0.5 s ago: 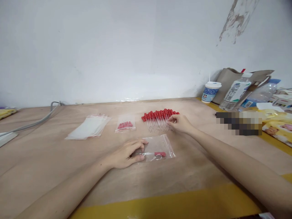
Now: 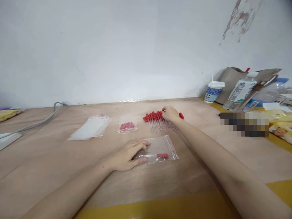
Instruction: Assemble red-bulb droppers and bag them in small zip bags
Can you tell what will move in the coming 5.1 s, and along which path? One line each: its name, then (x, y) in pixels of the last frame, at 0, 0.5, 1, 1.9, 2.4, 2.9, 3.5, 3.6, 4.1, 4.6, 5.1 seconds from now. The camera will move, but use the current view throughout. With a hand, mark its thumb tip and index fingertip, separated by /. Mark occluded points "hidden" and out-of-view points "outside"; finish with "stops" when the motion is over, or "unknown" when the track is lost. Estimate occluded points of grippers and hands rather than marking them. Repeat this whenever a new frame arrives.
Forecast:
red-bulb dropper: hidden (183, 111) (170, 142) (159, 151) stops
red-bulb dropper: hidden hidden hidden hidden hidden (172, 118) (171, 110) (177, 111) (176, 134) (162, 147) (157, 147)
left hand: (145, 160)/(146, 154) (146, 160)/(152, 147) (147, 160)/(153, 144) (147, 159)/(148, 151) (147, 159)/(148, 152) (147, 160)/(144, 155) (147, 160)/(152, 148) (147, 160)/(153, 146) (147, 158)/(152, 143) stops
right hand: (163, 113)/(162, 111) (180, 108)/(181, 106) (177, 140)/(179, 138) (170, 148)/(166, 146) (168, 141)/(170, 145) (171, 116)/(172, 117) (170, 109)/(171, 111) (175, 110)/(177, 108) (176, 129)/(179, 128) (171, 147)/(171, 141) (169, 150)/(167, 143)

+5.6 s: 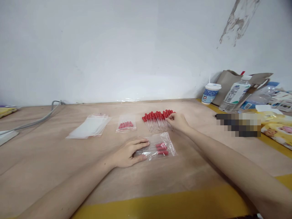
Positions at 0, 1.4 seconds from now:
red-bulb dropper: (170, 119) (167, 136)
right hand: (167, 120)/(168, 122) (172, 131)/(173, 132)

